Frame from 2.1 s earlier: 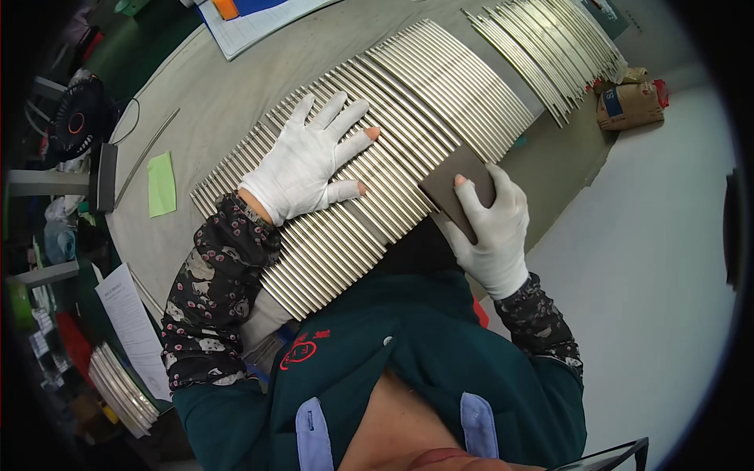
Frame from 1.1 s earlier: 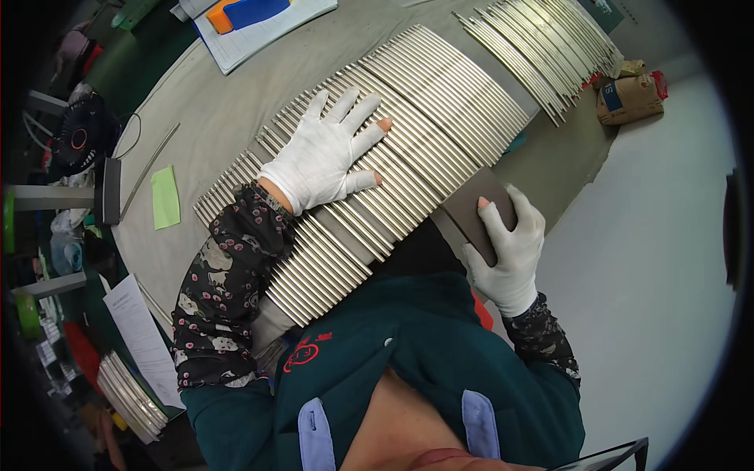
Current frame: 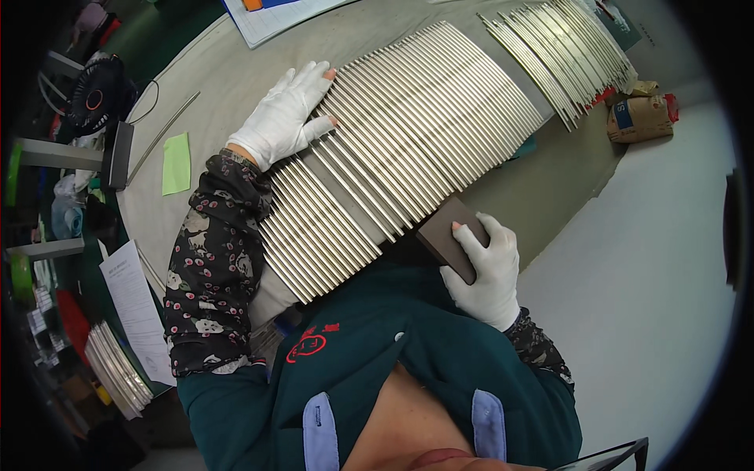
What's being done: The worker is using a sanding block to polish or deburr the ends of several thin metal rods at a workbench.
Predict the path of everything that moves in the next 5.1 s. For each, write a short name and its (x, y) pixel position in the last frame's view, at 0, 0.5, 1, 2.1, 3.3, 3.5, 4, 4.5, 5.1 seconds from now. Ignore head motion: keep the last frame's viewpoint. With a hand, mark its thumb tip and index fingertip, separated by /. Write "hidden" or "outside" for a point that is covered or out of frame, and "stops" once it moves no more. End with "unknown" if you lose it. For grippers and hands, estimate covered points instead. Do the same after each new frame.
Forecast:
dark brown sanding block: (454, 238) (486, 215) (490, 227) (467, 235) (417, 244) (384, 212) (415, 250) (395, 238) (415, 257)
left hand: (336, 123)/(334, 69) (354, 155)/(365, 97) (354, 154)/(369, 97) (317, 143)/(316, 87) (316, 182)/(319, 128) unknown
right hand: (447, 269)/(455, 228) (477, 247)/(490, 204) (489, 246)/(491, 211) (464, 266)/(470, 223) (419, 272)/(412, 235) (387, 242)/(379, 197) (416, 280)/(407, 241) (399, 268)/(389, 227) (418, 287)/(408, 250)

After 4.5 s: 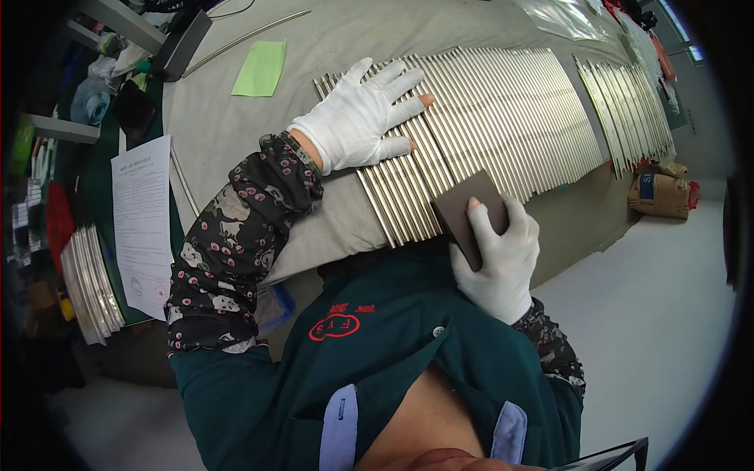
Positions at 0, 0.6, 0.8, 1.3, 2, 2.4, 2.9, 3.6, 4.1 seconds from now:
dark brown sanding block: (470, 217) (482, 239) (457, 201) (470, 230) (457, 216) (478, 244) (456, 193) (476, 215) (471, 208)
left hand: (403, 144)/(425, 96) (393, 145)/(417, 95) (393, 145)/(419, 95) (391, 146)/(417, 95) (384, 149)/(406, 98) (384, 152)/(409, 100) (386, 149)/(411, 97) (382, 152)/(406, 99) (393, 150)/(413, 96)
right hand: (460, 247)/(473, 204) (471, 269)/(485, 229) (450, 231)/(460, 187) (463, 259)/(472, 217) (451, 247)/(461, 204) (474, 270)/(479, 232) (450, 221)/(461, 175) (467, 247)/(477, 204) (462, 237)/(475, 194)

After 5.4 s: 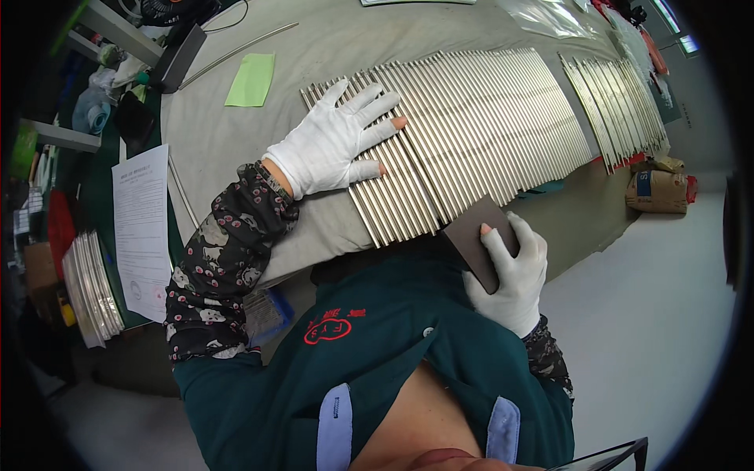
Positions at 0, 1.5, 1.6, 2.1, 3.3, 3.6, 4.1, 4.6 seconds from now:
dark brown sanding block: (481, 240) (446, 230) (427, 187) (450, 217) (447, 227) (448, 230) (437, 226) (439, 227)
larger bunch of thin metal rods: (409, 144) (396, 149) (397, 148) (405, 146) (401, 146) (400, 147) (401, 148) (394, 148)
left hand: (378, 170)/(401, 117) (360, 198)/(374, 139) (362, 194)/(377, 136) (373, 186)/(393, 128) (371, 189)/(388, 129) (362, 201)/(376, 137) (363, 206)/(376, 143) (361, 212)/(369, 143)
right hand: (473, 273)/(484, 229) (436, 249)/(440, 205) (425, 217)/(428, 172) (445, 244)/(450, 202) (443, 257)/(446, 213) (443, 264)/(448, 219) (432, 253)/(436, 211) (434, 257)/(435, 214)

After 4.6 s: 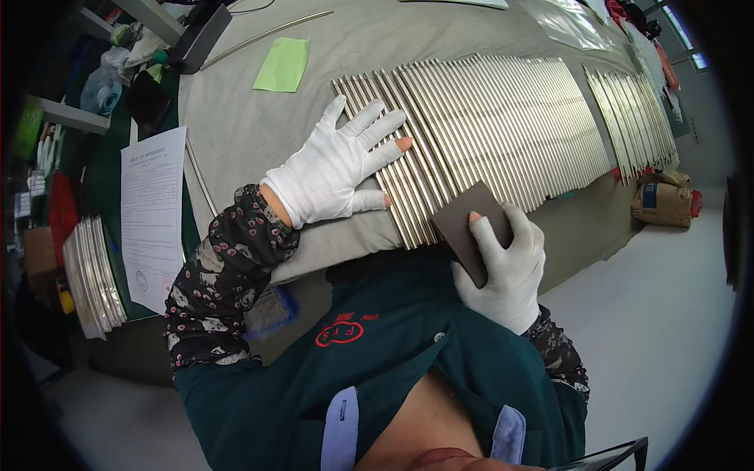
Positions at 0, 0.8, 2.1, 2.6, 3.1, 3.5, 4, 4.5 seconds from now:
dark brown sanding block: (472, 230) (449, 199) (456, 230) (437, 192) (469, 231) (437, 190) (475, 238) (433, 189)
left hand: (393, 211)/(404, 140) (377, 210)/(392, 145) (371, 216)/(388, 148) (363, 214)/(391, 148) (377, 209)/(393, 144) (390, 210)/(399, 140) (368, 211)/(389, 140) (384, 210)/(401, 138)
right hand: (463, 260)/(471, 217) (443, 233)/(450, 185) (451, 258)/(456, 216) (437, 229)/(440, 181) (465, 263)/(469, 218) (436, 224)/(440, 173) (473, 265)/(477, 225) (431, 227)/(432, 177)

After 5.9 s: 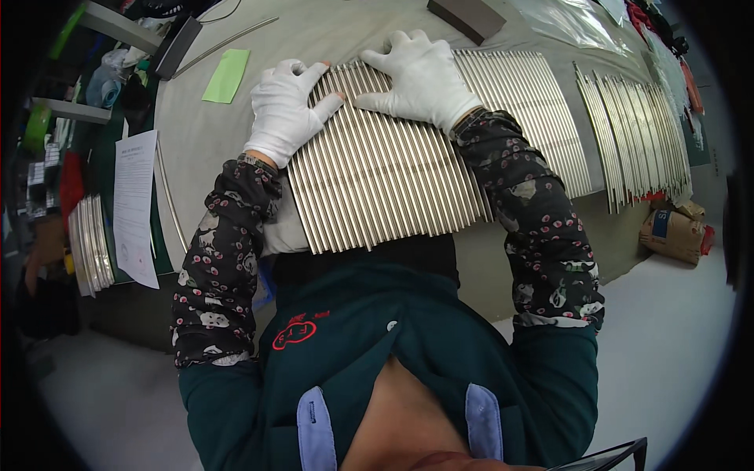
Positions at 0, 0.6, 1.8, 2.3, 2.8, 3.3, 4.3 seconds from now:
larger bunch of thin metal rods: (383, 155) (400, 173) (393, 183) (319, 44) (342, 29) (354, 145) (284, 173)
smaller bunch of thin metal rods: (530, 120) (530, 120) (530, 120) (530, 120) (530, 120) (530, 120) (514, 127)
left hand: (335, 98)/(321, 67) (349, 93)/(348, 64) (428, 232)/(483, 258) (328, 46)/outside outside (361, 84)/(331, 44) (370, 210)/(412, 164)
right hand: (352, 107)/(366, 54) (408, 113)/(417, 59) (428, 277)/(401, 267) (360, 40)/(380, 7) (326, 117)/(331, 86) (329, 187)/(335, 178) (517, 122)/(522, 117)

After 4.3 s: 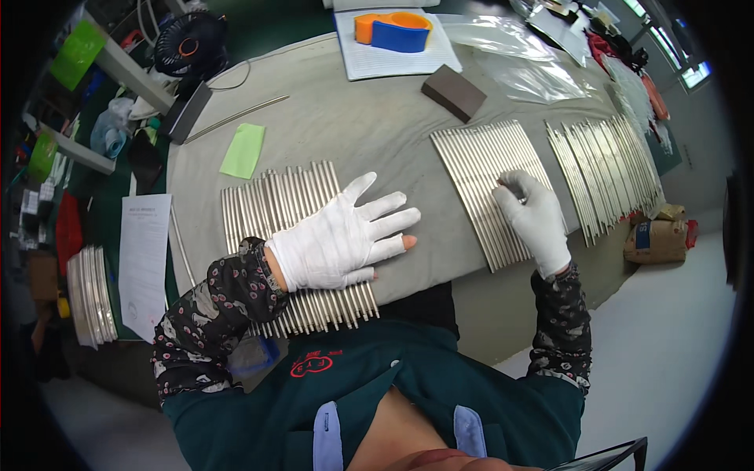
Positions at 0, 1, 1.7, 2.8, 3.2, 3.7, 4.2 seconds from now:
smaller bunch of thin metal rods: (495, 192) (433, 241) (502, 206) (385, 233) (412, 228) (433, 220) (440, 218)
left hand: (375, 280)/(410, 238) (431, 295)/(487, 253) (528, 234)/(542, 199) (426, 261)/(431, 220) (450, 265)/(467, 212) (430, 280)/(462, 219) (454, 244)/(478, 191)
right hand: (497, 189)/(501, 183) (483, 277)/(491, 271) (618, 204)/(545, 203) (416, 280)/(430, 252) (484, 232)/(488, 219) (490, 201)/(492, 196) (511, 205)/(512, 198)

